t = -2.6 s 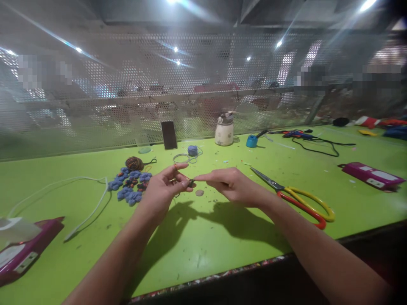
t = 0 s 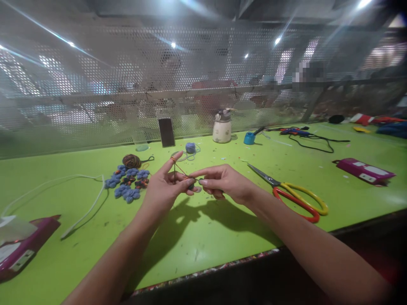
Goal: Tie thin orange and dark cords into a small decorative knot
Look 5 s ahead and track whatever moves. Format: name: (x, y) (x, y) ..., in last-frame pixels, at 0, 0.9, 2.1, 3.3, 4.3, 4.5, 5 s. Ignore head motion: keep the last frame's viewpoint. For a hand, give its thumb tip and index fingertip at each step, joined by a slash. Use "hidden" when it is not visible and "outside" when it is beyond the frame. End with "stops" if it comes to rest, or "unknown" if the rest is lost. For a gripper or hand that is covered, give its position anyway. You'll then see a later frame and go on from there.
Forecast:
green-handled crochet hook: (202, 180) (200, 178) (199, 180) (208, 172) stops
left hand: (197, 180)/(182, 154) (192, 176)/(175, 151) (193, 174)/(181, 154) (187, 174)/(181, 156) (192, 180)/(190, 163) stops
right hand: (200, 183)/(188, 177) (196, 179)/(192, 175) (194, 179)/(192, 176) (210, 176)/(202, 176) (203, 177)/(201, 176) (203, 178)/(194, 168) (204, 176)/(194, 168)

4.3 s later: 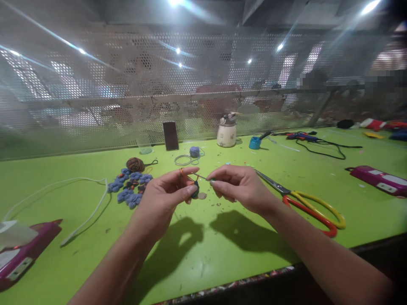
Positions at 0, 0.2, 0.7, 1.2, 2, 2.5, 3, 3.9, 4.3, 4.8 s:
small dark and orange cord knot: (195, 190) (198, 189) (198, 187) (203, 185) (212, 175) (206, 188) (197, 193) (192, 191) (192, 193) (199, 186)
green-handled crochet hook: (212, 180) (212, 180) (213, 179) (212, 177) (221, 172) (214, 179) (208, 182) stops
left hand: (199, 188)/(197, 170) (202, 189)/(199, 167) (199, 189)/(198, 169) (202, 188)/(195, 190) (159, 175)/(157, 176) (214, 184)/(212, 186) (204, 193)/(200, 197) (198, 186)/(197, 189) (197, 184)/(196, 189) (199, 185)/(200, 186)
right hand: (210, 185)/(209, 183) (211, 185)/(201, 175) (212, 184)/(201, 175) (211, 181)/(202, 171) (218, 175)/(209, 168) (211, 183)/(199, 180) (206, 187)/(195, 180) (207, 185)/(204, 186) (196, 187)/(197, 194) (202, 184)/(200, 182)

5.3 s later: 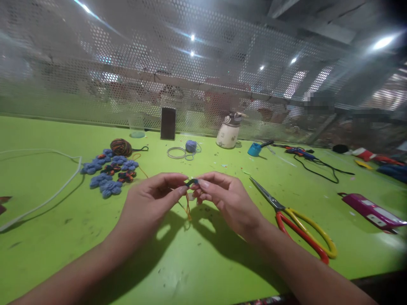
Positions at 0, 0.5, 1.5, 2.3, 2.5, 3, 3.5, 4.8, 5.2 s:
small dark and orange cord knot: (191, 183) (191, 194) (193, 196) (192, 195) (193, 195) (193, 196) stops
left hand: (191, 188)/(188, 182) (193, 192)/(190, 198) (196, 194)/(194, 201) (194, 192)/(192, 200) (195, 193)/(192, 202) (194, 192)/(192, 202) (198, 197)/(195, 200) (195, 193)/(192, 198) (196, 194)/(192, 197)
right hand: (198, 184)/(195, 182) (191, 195)/(193, 201) (191, 200)/(196, 202) (196, 194)/(196, 196) (197, 193)/(198, 199) (195, 196)/(197, 201) (198, 198)/(197, 203) (193, 197)/(196, 203) (193, 197)/(195, 204)

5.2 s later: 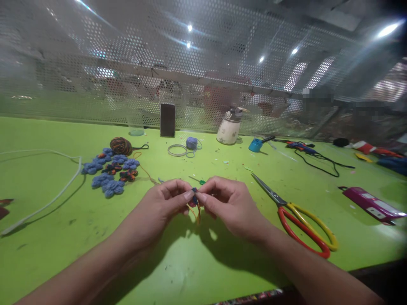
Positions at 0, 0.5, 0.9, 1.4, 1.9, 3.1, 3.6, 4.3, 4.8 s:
left hand: (200, 193)/(196, 196) (198, 191)/(194, 195) (197, 191)/(194, 198) (198, 192)/(195, 197) (198, 193)/(196, 197) (203, 197)/(199, 203) (204, 198)/(200, 201) (201, 193)/(197, 201) (201, 195)/(197, 205)

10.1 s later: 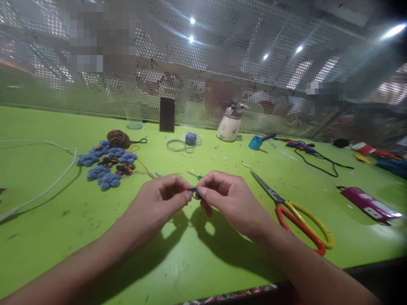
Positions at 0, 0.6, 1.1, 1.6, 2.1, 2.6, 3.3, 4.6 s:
right hand: (196, 191)/(198, 196) (197, 192)/(198, 198) (198, 191)/(199, 196) (198, 189)/(200, 195) (199, 190)/(200, 195) (197, 192)/(198, 197) (198, 192)/(198, 199) (200, 181)/(200, 197)

